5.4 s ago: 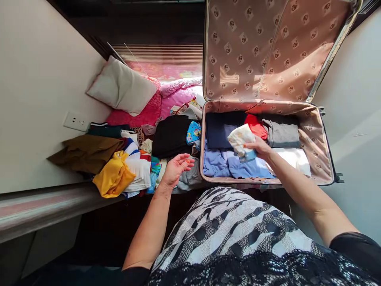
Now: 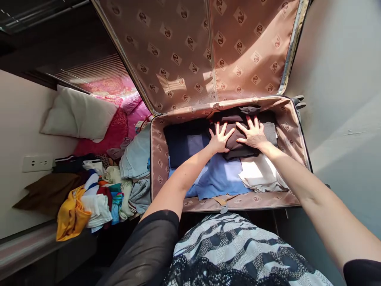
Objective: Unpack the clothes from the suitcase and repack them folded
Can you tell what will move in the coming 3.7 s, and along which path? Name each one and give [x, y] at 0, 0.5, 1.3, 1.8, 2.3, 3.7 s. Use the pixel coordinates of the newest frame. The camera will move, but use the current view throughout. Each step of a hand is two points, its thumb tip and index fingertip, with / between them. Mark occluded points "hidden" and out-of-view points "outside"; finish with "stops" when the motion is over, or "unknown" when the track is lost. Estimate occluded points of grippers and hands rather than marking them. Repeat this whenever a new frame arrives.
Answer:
blue cartoon-print cloth: [148, 162] [148, 162] [148, 162] [148, 162] [148, 155] [189, 134]
light grey trousers: [141, 195] [141, 195] [141, 195] [141, 195] [141, 195] [156, 191]
left hand: [229, 152]/[234, 129] [226, 151]/[234, 128] [229, 146]/[230, 131] [231, 145]/[232, 128] [152, 165]/[155, 158] [158, 199]/[155, 202]
right hand: [237, 140]/[238, 125] [237, 134]/[243, 123] [246, 134]/[245, 125] [242, 135]/[246, 124] [237, 154]/[241, 141] [162, 169]/[161, 157]

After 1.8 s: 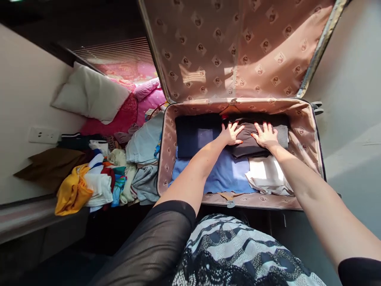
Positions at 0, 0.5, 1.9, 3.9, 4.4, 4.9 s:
blue cartoon-print cloth: [158, 149] [159, 139] [201, 126] stops
light grey trousers: [145, 184] [145, 184] [159, 178] [221, 166] [236, 167] [227, 165]
left hand: [242, 142]/[245, 126] [163, 150]/[166, 144] [161, 186]/[156, 189] [195, 156]/[187, 151] [190, 156]/[183, 153] [180, 156]/[177, 148]
right hand: [253, 135]/[258, 124] [248, 151]/[253, 140] [172, 156]/[172, 143] [246, 163]/[256, 155] [291, 172]/[289, 167] [273, 175]/[278, 168]

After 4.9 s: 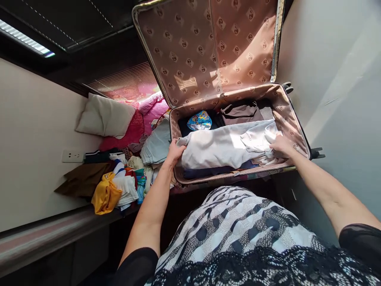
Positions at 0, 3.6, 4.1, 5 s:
light grey trousers: [226, 146] [218, 152] [236, 150] [251, 150]
left hand: [187, 147]/[183, 142] [207, 163]/[208, 159] [212, 155]/[209, 138] [225, 153]/[220, 145]

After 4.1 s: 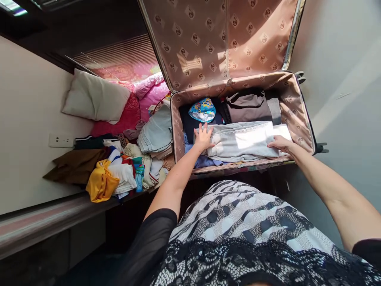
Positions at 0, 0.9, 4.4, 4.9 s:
light grey trousers: [239, 141] [257, 141] [257, 145] [257, 145]
light blue denim shorts: [156, 133] [156, 133] [180, 126] [200, 144]
left hand: [215, 146]/[213, 128] [228, 144]/[224, 135] [174, 130]/[176, 132] [192, 164]/[195, 165]
right hand: [268, 146]/[269, 141] [284, 136]/[289, 128] [219, 137]/[216, 132] [228, 162]/[231, 163]

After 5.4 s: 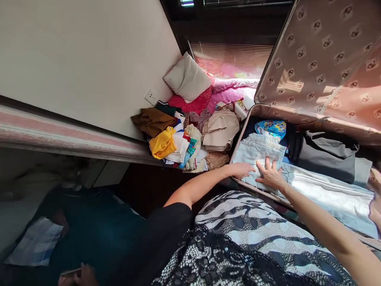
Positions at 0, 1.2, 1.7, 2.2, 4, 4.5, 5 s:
pale beige shorts: [221, 130] [205, 137] [253, 124] [265, 162] [259, 168] stops
tan shorts: hidden [220, 136] [220, 136] [220, 136] [211, 125] [268, 136] [275, 129]
left hand: [245, 173]/[252, 172] [200, 115]/[202, 114] [232, 106]/[233, 105] [240, 176]/[243, 178] [218, 120]/[215, 120] [256, 121]/[258, 115] [269, 138]/[274, 127]
right hand: [257, 179]/[257, 163] [218, 134]/[216, 117] [291, 134]/[293, 137] [259, 186]/[258, 177] [274, 170]/[276, 162] [294, 147]/[288, 135] unknown

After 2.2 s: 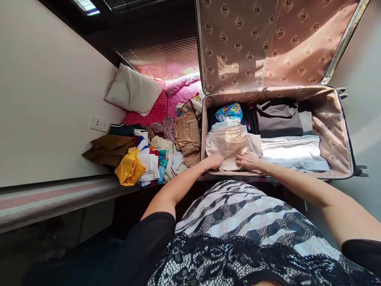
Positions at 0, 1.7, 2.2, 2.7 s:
pale beige shorts: [232, 145] [229, 153] stops
tan shorts: [188, 132] [172, 131] [223, 123] [232, 113]
left hand: [218, 166]/[221, 167] [176, 124]/[175, 124] [206, 113]/[208, 107] [229, 122]/[231, 111]
right hand: [236, 168]/[233, 161] [242, 149]/[243, 141] [244, 125]/[241, 114] unknown

